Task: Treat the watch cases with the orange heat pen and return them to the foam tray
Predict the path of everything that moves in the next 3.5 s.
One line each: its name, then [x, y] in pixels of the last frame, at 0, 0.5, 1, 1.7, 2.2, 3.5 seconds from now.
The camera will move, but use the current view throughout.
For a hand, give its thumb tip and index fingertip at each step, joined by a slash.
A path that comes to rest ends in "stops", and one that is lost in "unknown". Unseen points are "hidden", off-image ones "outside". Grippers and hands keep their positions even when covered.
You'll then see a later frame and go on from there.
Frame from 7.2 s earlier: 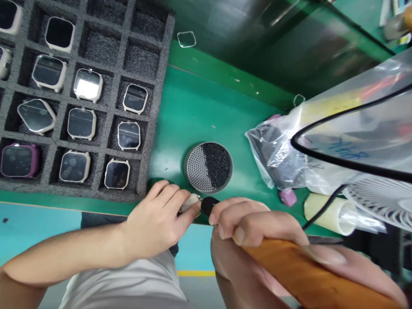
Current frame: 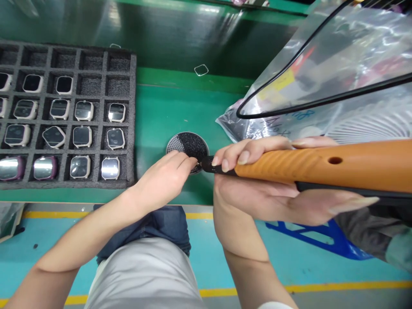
orange electric pen tool: [322, 168] [320, 166] [318, 165] [330, 140] [340, 121] [146, 107]
round perforated screw dish: [188, 150] [188, 150] [188, 150] [188, 150] [188, 150] [188, 136]
left hand: [188, 165]/[195, 165] [179, 156]/[185, 157] [200, 164]/[197, 163] [189, 162]/[191, 168] [196, 168]/[216, 143] [157, 143]/[148, 132]

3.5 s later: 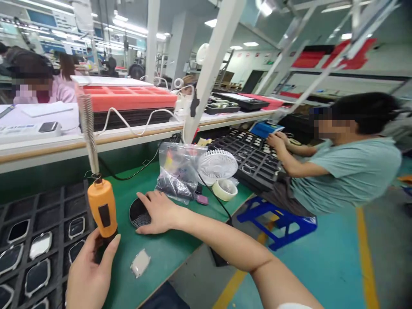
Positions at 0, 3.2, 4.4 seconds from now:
orange electric pen tool: [102, 209] [118, 202] [127, 199]
round perforated screw dish: [140, 213] [132, 207] [141, 214]
left hand: [117, 231]/[109, 226] [120, 227]/[114, 219] [125, 230]/[115, 221]
right hand: [141, 216]/[140, 200] [126, 213]/[127, 196] [135, 230]/[133, 203]

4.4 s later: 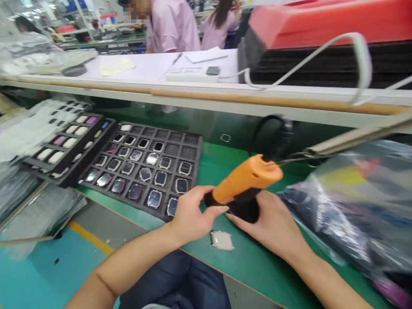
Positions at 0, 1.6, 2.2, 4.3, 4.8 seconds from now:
orange electric pen tool: [243, 182] [235, 179] [221, 181] [232, 176] [217, 168]

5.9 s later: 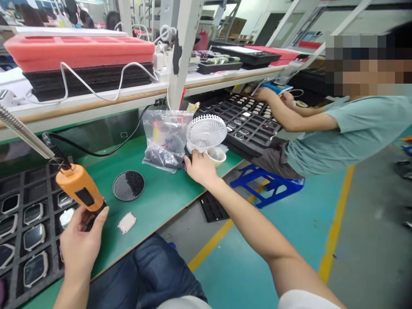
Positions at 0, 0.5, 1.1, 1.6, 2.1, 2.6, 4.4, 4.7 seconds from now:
orange electric pen tool: [81, 188] [84, 188] [80, 191] [80, 191] [82, 190] [89, 192] [78, 188] [86, 189]

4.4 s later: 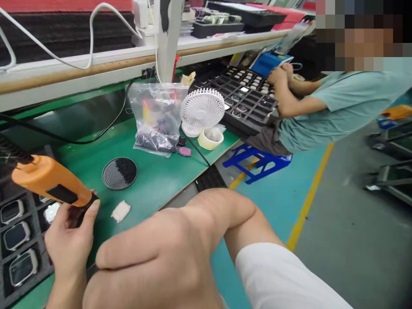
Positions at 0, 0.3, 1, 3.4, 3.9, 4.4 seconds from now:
orange electric pen tool: [55, 182] [67, 182] [80, 183] [127, 168] [124, 157] hidden
clear plastic bag of dark parts: [156, 118] [156, 118] [150, 131] [130, 134] stops

